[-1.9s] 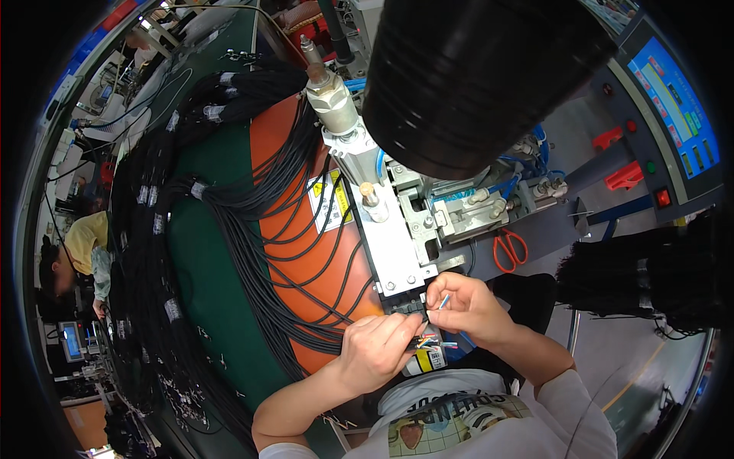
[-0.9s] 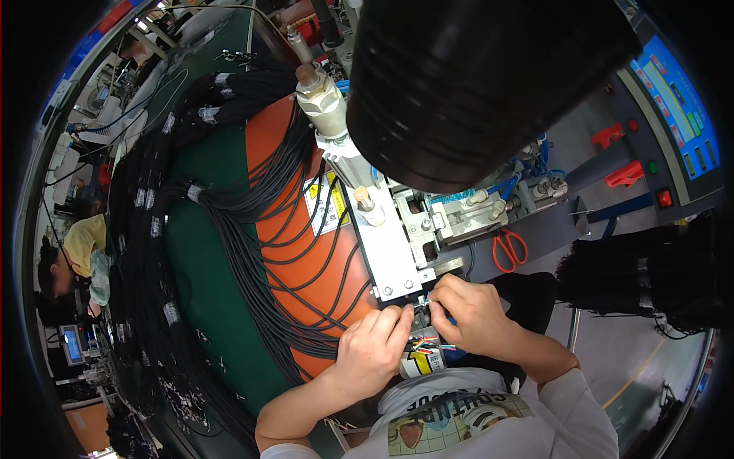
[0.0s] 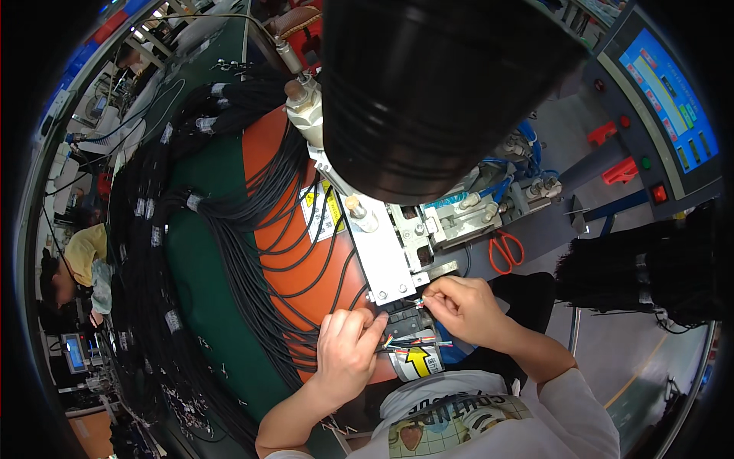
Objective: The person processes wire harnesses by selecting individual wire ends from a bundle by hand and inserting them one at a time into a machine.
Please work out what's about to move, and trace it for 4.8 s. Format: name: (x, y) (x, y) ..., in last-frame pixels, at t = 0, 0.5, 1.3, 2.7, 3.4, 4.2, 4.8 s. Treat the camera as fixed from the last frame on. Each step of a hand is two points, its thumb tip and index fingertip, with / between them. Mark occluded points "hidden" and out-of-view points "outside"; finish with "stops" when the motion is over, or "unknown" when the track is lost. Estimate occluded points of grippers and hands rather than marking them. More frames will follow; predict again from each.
left hand: (374, 336)/(384, 314) (402, 338)/(397, 330) (411, 342)/(415, 327) (412, 356)/(404, 349) (404, 346)/(419, 307) (368, 332)/(379, 309) (395, 337)/(401, 319)
right hand: (430, 304)/(431, 297) (434, 322)/(416, 315) (423, 332)/(420, 323) (434, 320)/(424, 317) (429, 311)/(433, 305) (423, 318)/(421, 306) (423, 317)/(408, 311)

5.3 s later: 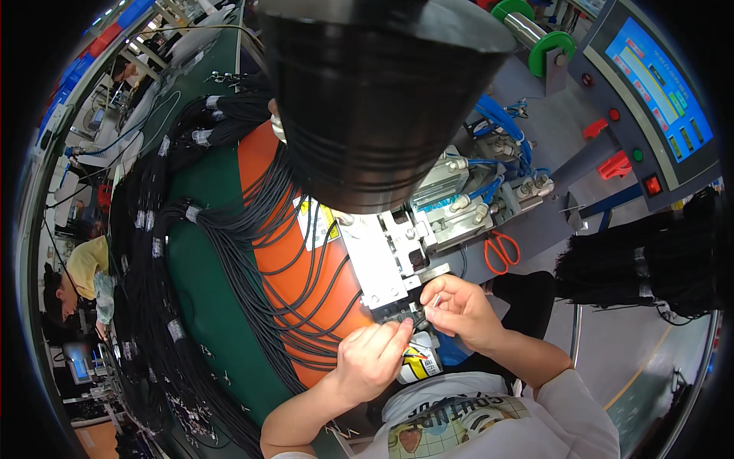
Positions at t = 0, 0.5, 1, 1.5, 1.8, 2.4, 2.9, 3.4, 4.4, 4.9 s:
left hand: (406, 341)/(408, 324) (406, 345)/(401, 336) (402, 350)/(400, 350) (396, 348)/(409, 311) (402, 347)/(415, 311) (405, 342)/(416, 308) (371, 340)/(382, 317) (386, 335)/(380, 328) (405, 341)/(400, 326) (411, 346)/(406, 328)
right hand: (426, 312)/(417, 305) (423, 317)/(409, 309) (426, 320)/(413, 316) (424, 315)/(428, 310) (424, 314)/(426, 306) (427, 312)/(428, 305) (424, 309)/(426, 304) (417, 325)/(405, 311) (415, 328)/(410, 320) (420, 324)/(407, 317)

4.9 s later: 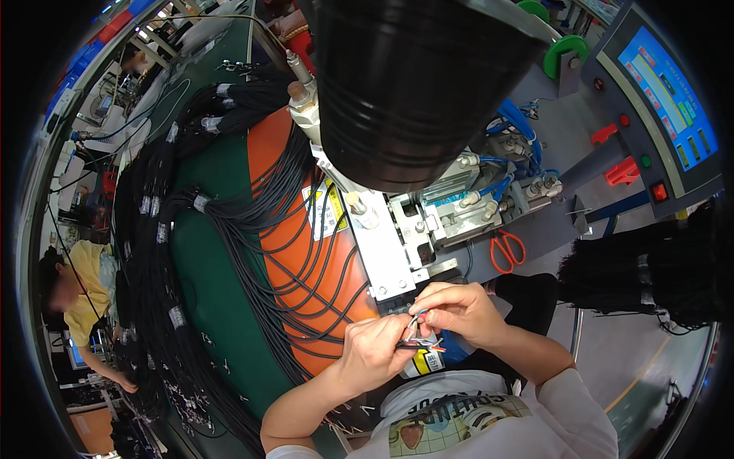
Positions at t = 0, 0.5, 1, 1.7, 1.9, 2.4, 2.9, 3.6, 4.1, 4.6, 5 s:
left hand: (415, 340)/(411, 321) (404, 342)/(408, 335) (410, 342)/(424, 311) (405, 339)/(417, 306) (405, 335)/(416, 303) (380, 332)/(393, 310) (399, 336)/(399, 327) (416, 330)/(410, 328) (411, 333)/(406, 334) (408, 337)/(409, 338) (406, 338)/(414, 318)
right hand: (425, 318)/(412, 310) (424, 323)/(414, 318) (430, 308)/(436, 302) (428, 310)/(434, 304) (430, 310)/(435, 304) (430, 303)/(430, 297) (428, 316)/(421, 306) (424, 319)/(417, 302) (429, 311)/(414, 308) (428, 319)/(425, 317) (427, 311)/(429, 304)

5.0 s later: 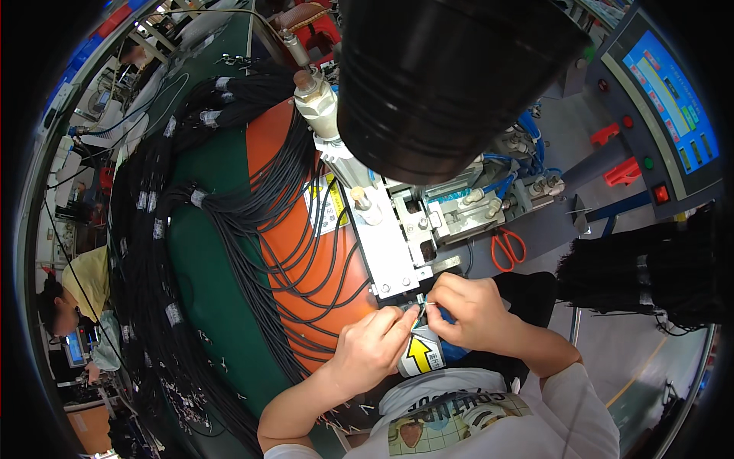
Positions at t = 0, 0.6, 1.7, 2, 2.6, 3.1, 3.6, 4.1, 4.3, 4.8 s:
left hand: (407, 336)/(416, 316) (405, 332)/(417, 320) (402, 342)/(419, 304) (403, 342)/(420, 304) (405, 336)/(420, 301) (407, 326)/(418, 298) (374, 330)/(381, 308) (369, 457)/(368, 390) (293, 373)/(247, 321) (246, 344)/(224, 319)
right hand: (428, 309)/(430, 302) (435, 319)/(430, 317) (432, 302)/(434, 299) (431, 304)/(434, 301) (431, 306)/(430, 296) (431, 299)/(432, 291) (430, 296)/(433, 292) (363, 383)/(345, 357) (342, 408)/(315, 388) (335, 410)/(313, 394)

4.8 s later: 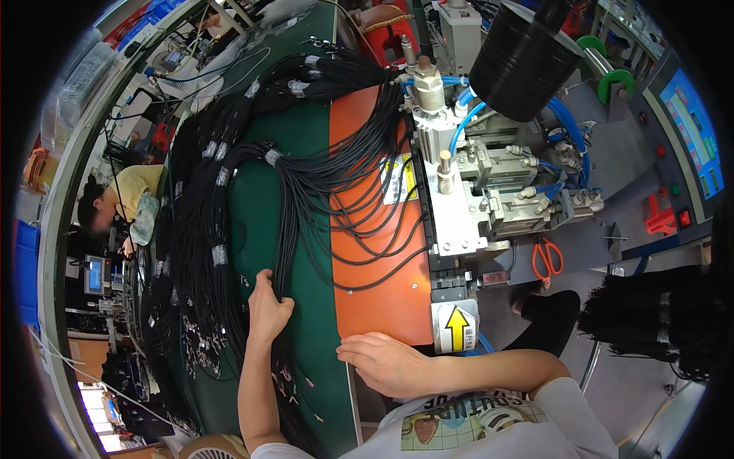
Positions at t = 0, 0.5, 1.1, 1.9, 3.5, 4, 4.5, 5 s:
tied bundle of black cables: (290, 218) (320, 219) stops
left hand: (284, 300)/(268, 272) (360, 314)/(356, 286) (444, 303)/(443, 290) (458, 312)/(451, 301) (448, 310)/(469, 281) (424, 305)/(442, 282) (422, 309)/(428, 290) (440, 322)/(445, 301)
right hand: (359, 377)/(342, 356) (410, 321)/(385, 333) (478, 288)/(463, 276) (475, 297)/(464, 285) (477, 288)/(478, 283) (474, 283)/(478, 280) (458, 300)/(454, 288) (460, 311)/(450, 299)

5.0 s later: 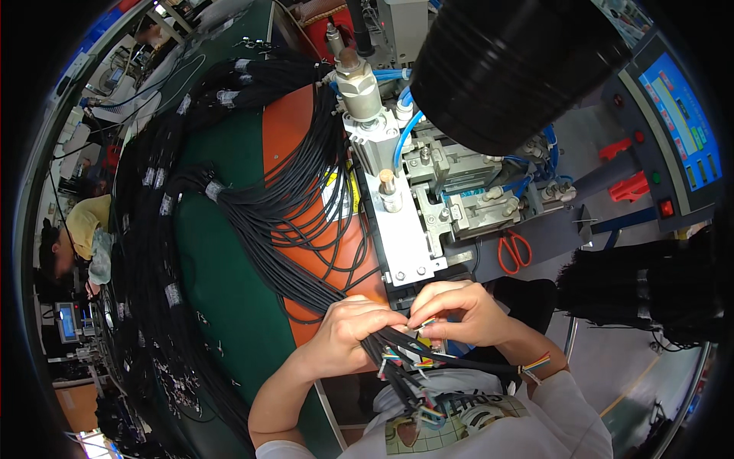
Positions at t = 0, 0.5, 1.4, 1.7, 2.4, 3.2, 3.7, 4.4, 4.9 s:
left hand: (405, 342)/(406, 320) (417, 329)/(415, 320) (412, 334)/(432, 298) (414, 326)/(429, 294) (392, 322)/(402, 296) (404, 342)/(413, 315) (420, 335)/(418, 319) (417, 347)/(420, 331) (416, 338)/(430, 299)
right hand: (424, 330)/(411, 319) (431, 321)/(425, 300) (439, 299)/(443, 293) (439, 298)/(441, 290) (436, 292)/(439, 287) (450, 307)/(438, 301) (434, 315)/(428, 290) (448, 311)/(436, 308) (440, 301)/(446, 297)

